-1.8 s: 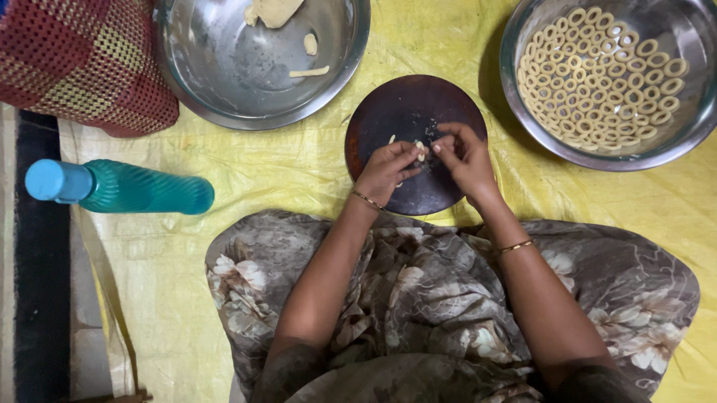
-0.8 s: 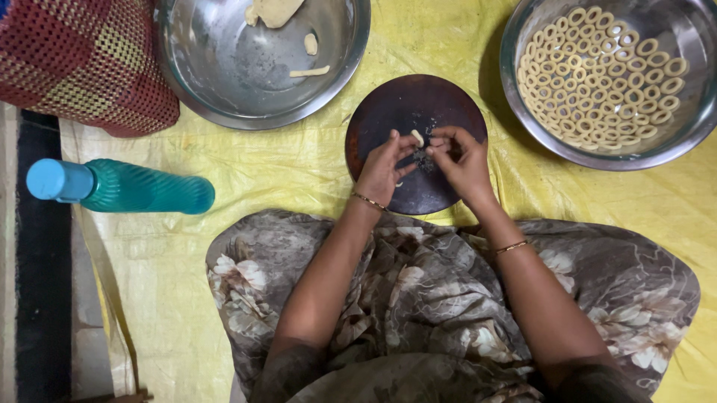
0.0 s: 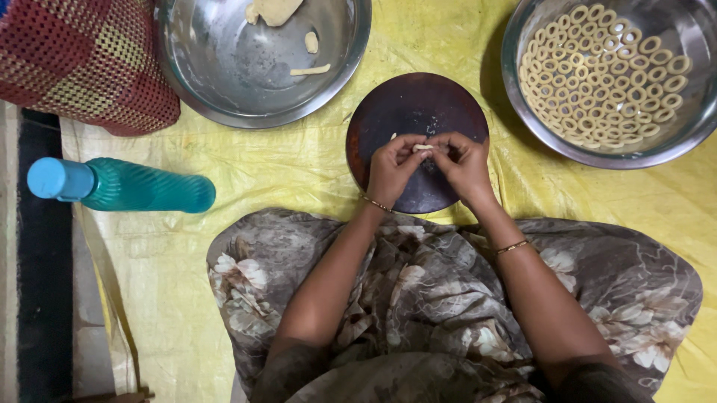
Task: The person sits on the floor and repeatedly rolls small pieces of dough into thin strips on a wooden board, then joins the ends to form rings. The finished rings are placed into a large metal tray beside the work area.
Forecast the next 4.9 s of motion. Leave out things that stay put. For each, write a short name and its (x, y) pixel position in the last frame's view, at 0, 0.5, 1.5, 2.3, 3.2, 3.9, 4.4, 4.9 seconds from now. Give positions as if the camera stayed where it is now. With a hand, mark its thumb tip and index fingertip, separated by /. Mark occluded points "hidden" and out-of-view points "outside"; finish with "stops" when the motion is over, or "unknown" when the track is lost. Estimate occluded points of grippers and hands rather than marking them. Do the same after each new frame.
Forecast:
small dough ring: (422, 148) (425, 149) (421, 152) (421, 153) (422, 156) (417, 151) (409, 148) (407, 168)
left hand: (423, 153)/(423, 140) (414, 144)/(419, 146) (416, 148)/(422, 148) (415, 147)/(420, 146) (417, 159)/(419, 149) (413, 153)/(414, 151) (399, 149)/(406, 148) (391, 163)/(401, 165)
right hand: (431, 151)/(430, 144) (431, 149)/(430, 141) (425, 158)/(428, 138) (426, 156)/(425, 150) (430, 159)/(430, 140) (439, 149)/(441, 129) (437, 146)/(439, 133) (436, 148)/(438, 136)

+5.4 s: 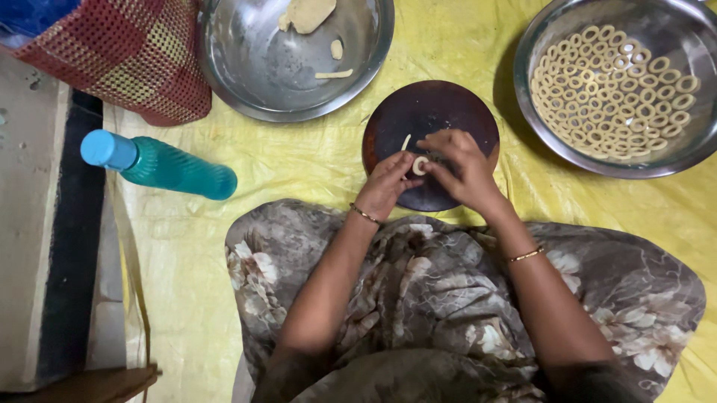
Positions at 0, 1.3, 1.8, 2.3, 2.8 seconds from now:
small dough ring: (420, 166) (430, 153) (423, 168) (419, 168) (415, 161)
left hand: (407, 158)/(418, 161) (420, 165)/(424, 159) (426, 169)/(420, 163) (415, 162)/(417, 163) (405, 156)/(410, 159)
right hand: (429, 169)/(424, 148) (436, 161)/(437, 156) (431, 168)/(430, 166) (437, 165)/(437, 150) (427, 168)/(426, 144)

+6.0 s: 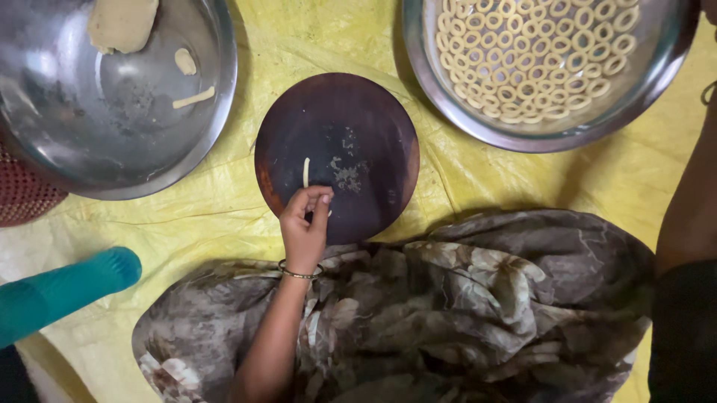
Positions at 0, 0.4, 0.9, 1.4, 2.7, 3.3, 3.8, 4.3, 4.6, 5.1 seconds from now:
thin dough strip (ring piece): (306, 175) (306, 175) (306, 175) (306, 175) (335, 191) (335, 175) (316, 187) (325, 189) (330, 198) (331, 199)
steel bowl of dough rings: (549, 45) (549, 45) (529, 72) (496, 87) (475, 87) stops
left hand: (325, 194)/(329, 191) (324, 203)/(327, 198) (316, 226)/(319, 220) (259, 238)/(262, 231) (309, 206)/(329, 204) (300, 213)/(310, 209) (287, 214)/(297, 210) (297, 221)/(303, 215) (288, 228)/(304, 227) (294, 222)/(305, 227)
right hand: (676, 9)/outside (662, 81)/(686, 68) (565, 180)/(573, 168) (436, 188)/(453, 171) (315, 222)/(309, 213) (327, 211)/(325, 208) (292, 247)/(293, 243) (296, 237)/(298, 234) (301, 227)/(317, 214) (310, 211)/(310, 207)

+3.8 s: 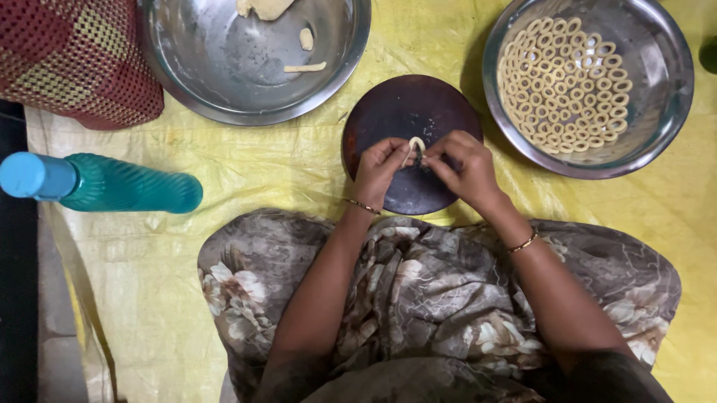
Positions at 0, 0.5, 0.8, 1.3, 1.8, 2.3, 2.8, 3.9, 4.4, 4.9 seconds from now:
thin dough strip (ring piece): (417, 143) (422, 148) (423, 157) (418, 161) (415, 164) (418, 172) (424, 156) (411, 153) (401, 147) (414, 147)
small dough scrap: hidden hidden hidden hidden hidden (403, 173) (395, 156) hidden hidden hidden
left hand: (406, 147)/(413, 148) (415, 154)/(419, 151) (414, 153)/(424, 158) (411, 155)/(417, 162) (415, 162)/(416, 169) (411, 161)/(412, 165) (406, 157)/(405, 146) (404, 153)/(409, 154) (399, 146)/(404, 147) (401, 145)/(416, 151)
right hand: (427, 160)/(432, 155) (426, 156)/(429, 155) (424, 155)/(442, 147) (435, 144)/(432, 144) (420, 170)/(414, 160) (421, 164)/(418, 159) (431, 151)/(429, 141) (432, 154)/(432, 137) (432, 152)/(430, 143) (427, 153)/(430, 144)

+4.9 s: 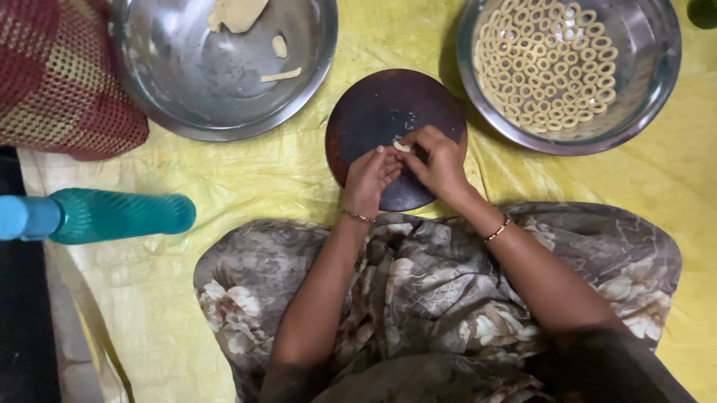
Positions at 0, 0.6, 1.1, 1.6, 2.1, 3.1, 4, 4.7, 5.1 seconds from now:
thick dough strip: (281, 76) (281, 76) (281, 76) (281, 76) (281, 76) (281, 76) (295, 82) (290, 75) (365, 130)
small dough scrap: hidden hidden hidden hidden hidden (376, 156) (373, 147) (390, 127) (371, 136)
left hand: (381, 148)/(397, 152) (393, 156)/(397, 158) (404, 155)/(407, 156) (416, 156)/(418, 156) (416, 157)/(419, 157) (377, 159)/(373, 152) (283, 72)/(287, 60) (277, 60)/(287, 49) (348, 132)/(372, 120)
right hand: (405, 154)/(406, 145) (568, 94)/(580, 83) (587, 140)/(586, 129) (572, 143)/(569, 135) (569, 146)/(565, 139) (476, 139)/(479, 124) (396, 167)/(380, 151) (400, 135)/(401, 127) (377, 152)/(379, 145)

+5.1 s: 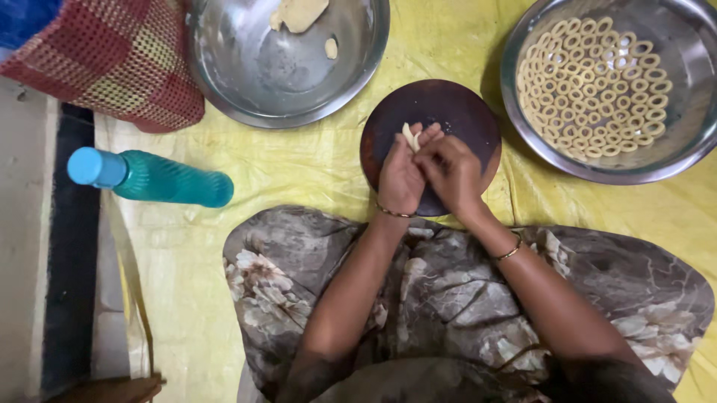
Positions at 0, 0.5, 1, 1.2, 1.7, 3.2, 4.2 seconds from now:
thick dough strip: (409, 137) (419, 148) (429, 159) (421, 160) (405, 153) (434, 118) (440, 111)
left hand: (395, 135)/(418, 126) (405, 160)/(437, 145) (394, 159)/(439, 143) (391, 154)/(436, 140) (380, 138)/(404, 130) (380, 114)/(376, 115) (385, 124)/(384, 119)
right hand: (420, 155)/(423, 148) (441, 142)/(448, 117) (435, 142)/(451, 114) (423, 155)/(442, 123) (468, 128)/(484, 106) (414, 78)/(438, 42) (424, 72)/(451, 38)

